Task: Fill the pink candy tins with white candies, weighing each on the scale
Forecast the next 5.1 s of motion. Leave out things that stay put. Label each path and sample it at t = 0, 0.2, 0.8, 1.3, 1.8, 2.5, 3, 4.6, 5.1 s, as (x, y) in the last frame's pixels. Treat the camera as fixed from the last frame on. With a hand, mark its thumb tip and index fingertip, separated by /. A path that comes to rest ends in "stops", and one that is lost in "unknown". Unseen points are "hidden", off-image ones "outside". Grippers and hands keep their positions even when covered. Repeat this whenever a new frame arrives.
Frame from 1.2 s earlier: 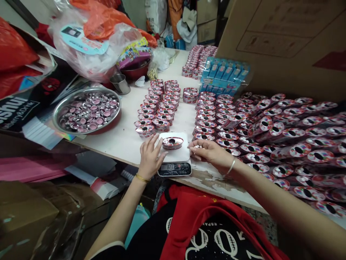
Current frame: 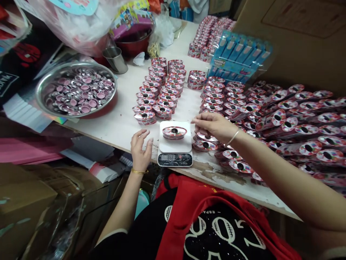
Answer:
pink oval candy tin: (175, 132) (175, 132) (175, 132) (189, 88) (186, 94) stops
pink oval candy tin: (196, 82) (196, 82) (196, 82) (196, 82) (197, 78) (182, 124) (173, 133) (176, 132) (176, 132)
left hand: (152, 139)/(150, 131) (151, 141)/(151, 134) (176, 141)/(174, 123) (190, 89)/(192, 84) (198, 76)/(199, 76) (191, 128)/(187, 116) (161, 128)/(161, 117) (167, 131)/(165, 118) (163, 135)/(161, 124)
right hand: (190, 121)/(193, 125) (195, 127)/(201, 131) (193, 114)/(193, 120) (240, 130)/(231, 135) (243, 137)/(237, 133) (225, 146)/(221, 147) (177, 127)/(176, 129) unknown

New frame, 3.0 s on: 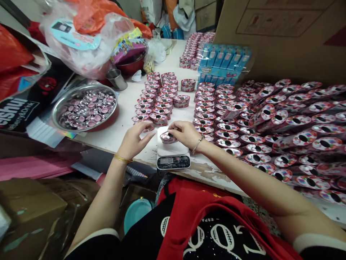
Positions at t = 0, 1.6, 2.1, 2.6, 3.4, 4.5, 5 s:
pink oval candy tin: (168, 137) (171, 136) (171, 136) (171, 136) (171, 136) (170, 138) (180, 107)
left hand: (155, 133)/(155, 123) (159, 135)/(157, 123) (158, 138)/(155, 130) (152, 144)/(151, 136) (148, 147)/(148, 141) (169, 144)/(167, 128) (181, 104)/(184, 98)

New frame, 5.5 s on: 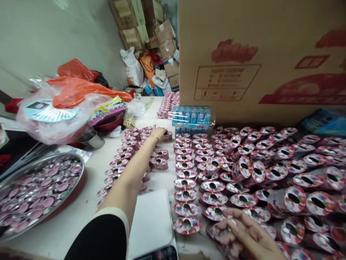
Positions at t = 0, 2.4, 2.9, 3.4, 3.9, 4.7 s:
pink oval candy tin: (167, 135) (151, 216) (151, 216) (151, 216) (148, 221) (151, 222)
left hand: (167, 135)/(166, 132) outside/(118, 243) outside/(121, 242) (122, 259)/(126, 243) outside/(122, 252) outside/(144, 258)

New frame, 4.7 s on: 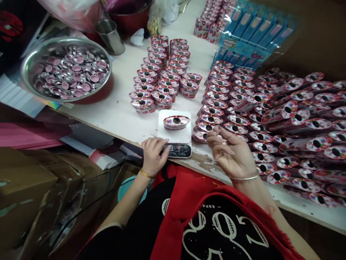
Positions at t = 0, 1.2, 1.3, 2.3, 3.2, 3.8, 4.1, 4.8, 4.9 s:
pink oval candy tin: (176, 122) (187, 98) (185, 97) stops
pink oval candy tin: (201, 136) (201, 136) (201, 136) (180, 121) (175, 123) (171, 121) (170, 122) (174, 122) (174, 122)
left hand: (169, 146)/(167, 140) (182, 99)/(190, 94) (185, 94)/(191, 89) (180, 125)/(178, 124) (151, 129)/(151, 125) (151, 129)/(152, 126) (152, 129)/(152, 126) (155, 134)/(154, 129) (160, 137)/(158, 133)
right hand: (221, 128)/(220, 129) (212, 141)/(204, 147) (217, 141)/(208, 147) (211, 153)/(204, 154) (186, 125)/(188, 129) (170, 123)/(172, 115) (171, 117)/(172, 115) (189, 115)/(191, 116) (190, 115)/(192, 118)

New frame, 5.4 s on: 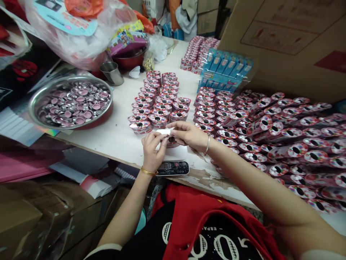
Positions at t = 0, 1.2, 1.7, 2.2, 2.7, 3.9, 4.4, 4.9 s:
pink oval candy tin: (172, 141) (171, 140) (168, 140) (172, 138) (172, 138) (172, 138) (183, 119) (179, 117)
left hand: (166, 139)/(167, 136) (146, 145)/(148, 144) (154, 140)/(155, 136) (189, 123)/(191, 123) (189, 122)/(189, 124) (165, 138)/(166, 130) (183, 121)/(185, 115) (197, 136)/(199, 128)
right hand: (171, 131)/(166, 129) (201, 157)/(202, 162) (169, 136)/(172, 134) (206, 154)/(202, 158) (208, 158)/(204, 160) (207, 175)/(204, 173) (205, 174)/(200, 172) (205, 172)/(200, 170)

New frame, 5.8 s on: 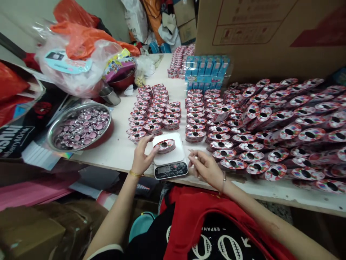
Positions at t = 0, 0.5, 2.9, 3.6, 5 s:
pink oval candy tin: (165, 146) (161, 148) (165, 146) (160, 148) (172, 90)
left hand: (160, 148)/(155, 136) (148, 154)/(148, 149) (133, 148)/(132, 142) (131, 165)/(134, 160) (169, 98)/(170, 91)
right hand: (189, 157)/(189, 160) (159, 141)/(163, 137) (239, 118)/(233, 120) (164, 144)/(161, 143) (206, 124)/(203, 127)

